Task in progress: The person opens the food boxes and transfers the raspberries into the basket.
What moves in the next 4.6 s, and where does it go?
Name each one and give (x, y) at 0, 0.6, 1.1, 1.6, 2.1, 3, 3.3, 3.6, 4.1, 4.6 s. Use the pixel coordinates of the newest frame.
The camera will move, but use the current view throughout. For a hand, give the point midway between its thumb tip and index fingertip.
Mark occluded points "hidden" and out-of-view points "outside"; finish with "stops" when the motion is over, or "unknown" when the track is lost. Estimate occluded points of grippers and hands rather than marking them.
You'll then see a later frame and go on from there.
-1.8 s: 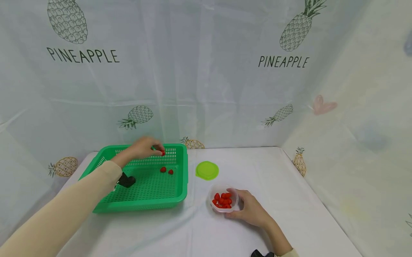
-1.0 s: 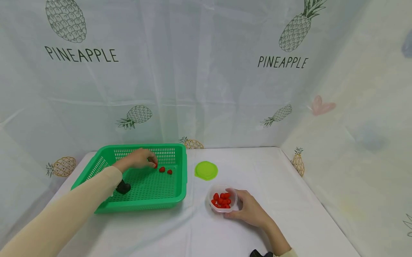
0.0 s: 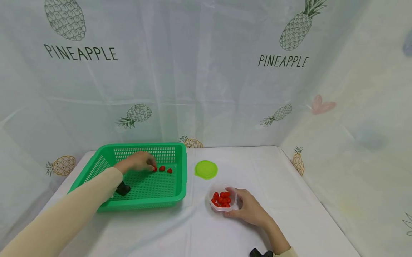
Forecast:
left hand: (153, 170) (170, 156) (204, 168) (226, 188) (223, 197) (222, 202) (223, 202) (223, 202) (223, 201) (221, 196)

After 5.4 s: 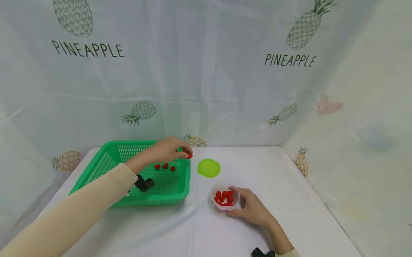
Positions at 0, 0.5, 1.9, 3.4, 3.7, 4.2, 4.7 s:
red raspberry: (189, 156) (165, 148) (151, 164) stops
left hand: (190, 158) (165, 151) (149, 166) (175, 153) (204, 163) (232, 184) (229, 192)

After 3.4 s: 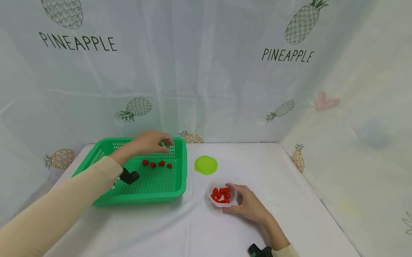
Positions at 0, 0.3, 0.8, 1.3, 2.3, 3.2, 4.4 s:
red raspberry: hidden hidden hidden hidden (225, 190) (228, 187) (161, 137)
left hand: (171, 151) (201, 161) (230, 181) (226, 190) (227, 193) (229, 190) (160, 140)

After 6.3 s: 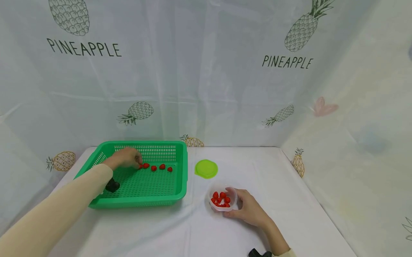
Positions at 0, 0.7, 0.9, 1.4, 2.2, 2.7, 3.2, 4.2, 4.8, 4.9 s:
left hand: (137, 167) (150, 157) (161, 155) (193, 166) (222, 189) (223, 194) (225, 197) stops

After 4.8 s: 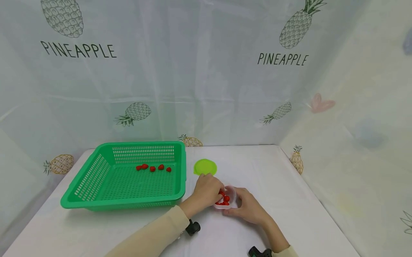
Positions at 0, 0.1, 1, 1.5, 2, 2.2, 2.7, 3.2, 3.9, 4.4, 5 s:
red raspberry: (221, 192) (222, 192) (223, 191) (223, 180) (185, 154) (169, 148) (140, 146) (134, 154) (131, 168) stops
left hand: (224, 197) (224, 197) (224, 195) (225, 183) (186, 158) (170, 151) (140, 148) (131, 157) (128, 171) (129, 171) (146, 154)

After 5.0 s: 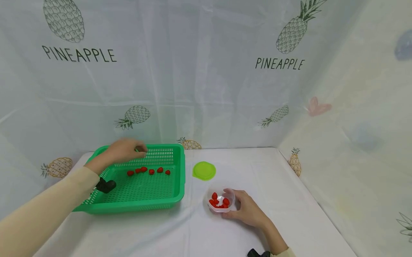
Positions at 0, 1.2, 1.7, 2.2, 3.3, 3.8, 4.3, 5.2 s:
red raspberry: hidden hidden hidden hidden (223, 200) (203, 175) (159, 159) (124, 166)
left hand: (145, 157) (222, 196) (225, 204) (226, 207) (225, 203) (204, 180) (159, 164) (121, 170)

